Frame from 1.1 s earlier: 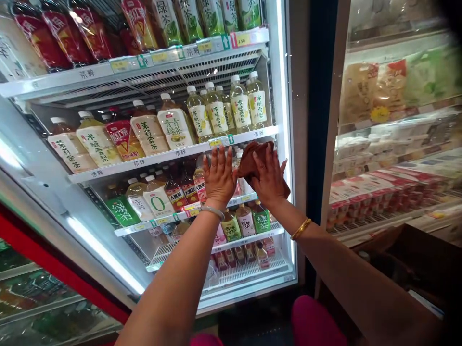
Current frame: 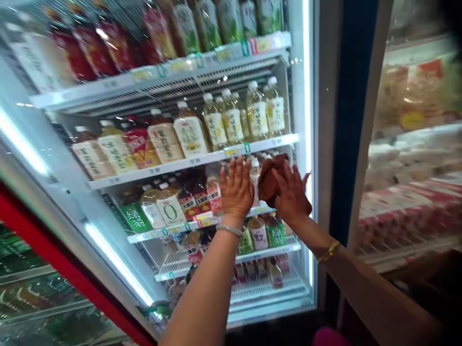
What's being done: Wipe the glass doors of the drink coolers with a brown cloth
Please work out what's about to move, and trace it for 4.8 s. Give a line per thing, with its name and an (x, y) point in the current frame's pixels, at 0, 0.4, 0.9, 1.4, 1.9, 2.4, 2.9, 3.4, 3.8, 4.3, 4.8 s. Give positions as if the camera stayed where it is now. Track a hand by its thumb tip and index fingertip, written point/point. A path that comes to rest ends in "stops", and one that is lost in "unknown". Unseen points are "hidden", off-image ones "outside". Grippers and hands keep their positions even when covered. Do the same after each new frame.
brown cloth: (278, 181) (270, 181) (270, 177) (272, 170) (278, 154) (270, 159) (255, 169) (250, 177) (257, 187) (252, 193) (245, 198)
left hand: (248, 179)/(247, 159) (247, 180)/(246, 160) (247, 180)/(246, 161) (246, 182)/(247, 161) (247, 181)/(246, 160) (246, 182)/(245, 162) (230, 191)/(229, 170) (224, 194)/(221, 174) (223, 196)/(219, 176) (220, 201)/(213, 182) (215, 207)/(209, 187)
right hand: (273, 187)/(269, 166) (273, 190)/(264, 171) (273, 187)/(263, 168) (262, 186)/(254, 170) (270, 171)/(267, 155) (263, 176)/(256, 161) (248, 185)/(240, 171) (243, 193)/(235, 179) (250, 201)/(241, 192) (246, 209)/(237, 199) (241, 215)/(230, 203)

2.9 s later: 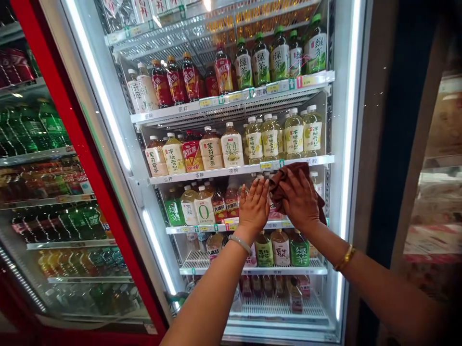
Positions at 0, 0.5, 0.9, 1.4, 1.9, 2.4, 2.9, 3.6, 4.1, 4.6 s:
brown cloth: (292, 185) (287, 191) (292, 202) (286, 207) (279, 211) (264, 216) (251, 214) (245, 201) (253, 209) (252, 204)
left hand: (266, 201)/(269, 183) (260, 204)/(261, 186) (259, 206)/(259, 187) (255, 209)/(254, 191) (251, 214)/(249, 196) (237, 220)/(234, 201) (232, 221)/(229, 201) (254, 219)/(239, 199) (261, 215)/(251, 193) (265, 213)/(259, 192)
right hand: (284, 199)/(278, 185) (278, 205)/(272, 192) (284, 214)/(277, 204) (279, 221)/(272, 210) (274, 226)/(265, 213) (260, 231)/(250, 217) (247, 227)/(236, 214) (247, 220)/(239, 202) (263, 203)/(256, 189) (263, 202)/(258, 189)

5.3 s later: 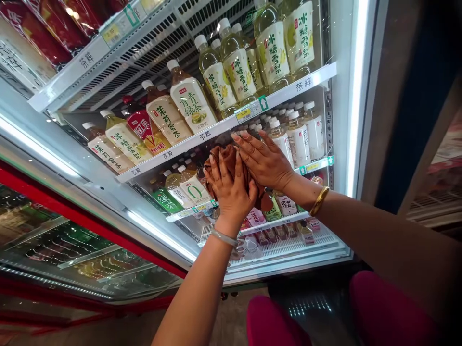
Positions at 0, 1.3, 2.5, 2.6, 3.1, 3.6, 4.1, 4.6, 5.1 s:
brown cloth: (231, 168) (225, 178) (216, 164) (217, 164) (212, 163) (216, 171) (225, 166) (231, 178) (244, 171)
left hand: (250, 180)/(239, 156) (239, 186)/(232, 164) (229, 171)/(216, 148) (231, 170)/(217, 145) (227, 170)/(209, 147) (232, 176)/(220, 153) (235, 169)/(225, 144) (239, 182)/(234, 159) (256, 174)/(249, 149)
right hand: (247, 162)/(232, 146) (247, 161)/(230, 146) (246, 161)/(233, 147) (246, 162)/(232, 147) (245, 162)/(232, 147) (246, 162)/(230, 146) (245, 163)/(230, 147) (247, 165)/(231, 152) (277, 156)/(261, 148)

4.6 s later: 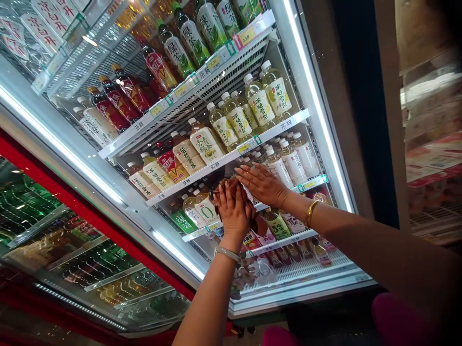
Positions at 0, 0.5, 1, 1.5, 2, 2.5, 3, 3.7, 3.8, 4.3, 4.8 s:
brown cloth: (237, 199) (247, 192) (254, 188) (255, 177) (253, 175) (260, 173) (253, 171) (257, 173) (269, 179) (280, 173) (285, 173)
left hand: (244, 202)/(238, 184) (257, 194)/(249, 175) (265, 192)/(255, 174) (265, 181)/(254, 162) (264, 178)/(254, 158) (273, 179)/(265, 160) (266, 180)/(255, 159) (275, 180)/(265, 155) (283, 186)/(276, 162) (295, 178)/(286, 155) (297, 180)/(293, 156)
right hand: (249, 188)/(235, 179) (272, 179)/(256, 176) (271, 178)/(259, 167) (275, 169)/(272, 152) (277, 168)/(273, 152) (278, 168)/(273, 152) (277, 169)/(270, 152) (285, 165)/(272, 154) (290, 162)/(274, 155) (294, 157)/(287, 141) (299, 154)/(292, 136)

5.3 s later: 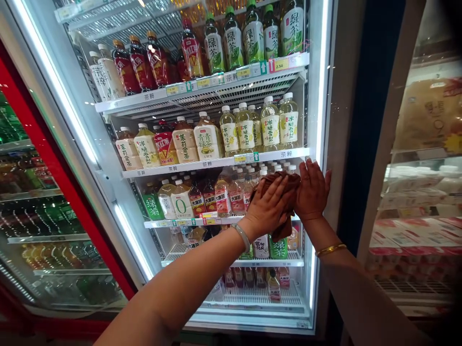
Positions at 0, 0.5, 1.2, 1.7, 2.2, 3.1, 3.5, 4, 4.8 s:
brown cloth: (276, 197) (278, 192) (294, 195) (297, 204) (305, 193) (311, 192) (303, 191) (288, 203) (274, 219)
left hand: (286, 209)/(292, 186) (288, 205)/(295, 182) (307, 207)/(315, 185) (304, 219)/(313, 198) (311, 205)/(316, 185) (309, 199)/(317, 178) (286, 215)/(277, 186) (270, 221)/(259, 199) (250, 232)/(241, 212)
right hand: (295, 181)/(302, 162) (298, 182)/(301, 162) (311, 181)/(315, 161) (315, 180)/(319, 160) (321, 184)/(327, 160) (306, 210)/(314, 189) (284, 202)/(294, 185) (276, 217)/(274, 205) (265, 232)/(263, 217)

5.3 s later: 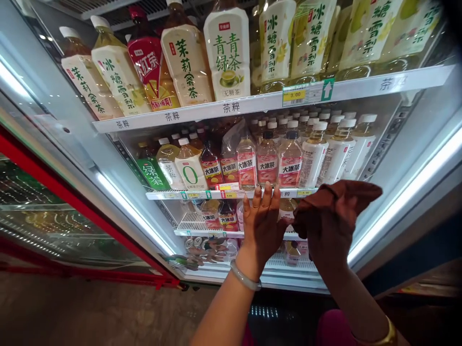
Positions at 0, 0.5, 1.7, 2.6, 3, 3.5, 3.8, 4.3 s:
brown cloth: (332, 204) (306, 204) (274, 213) (254, 210) (234, 201) (220, 202) (213, 200) (206, 197)
left hand: (285, 216)/(274, 190) (262, 209)/(251, 185) (249, 212)/(245, 192) (234, 221)/(237, 199) (218, 218)/(215, 195) (201, 217)/(193, 194) (188, 216)/(181, 193) (178, 214)/(170, 193)
right hand: (306, 219)/(309, 202) (284, 220)/(283, 210) (263, 230)/(257, 218) (250, 232)/(239, 215) (237, 227)/(222, 211) (220, 225)/(201, 212) (216, 222)/(194, 208) (202, 221)/(184, 204)

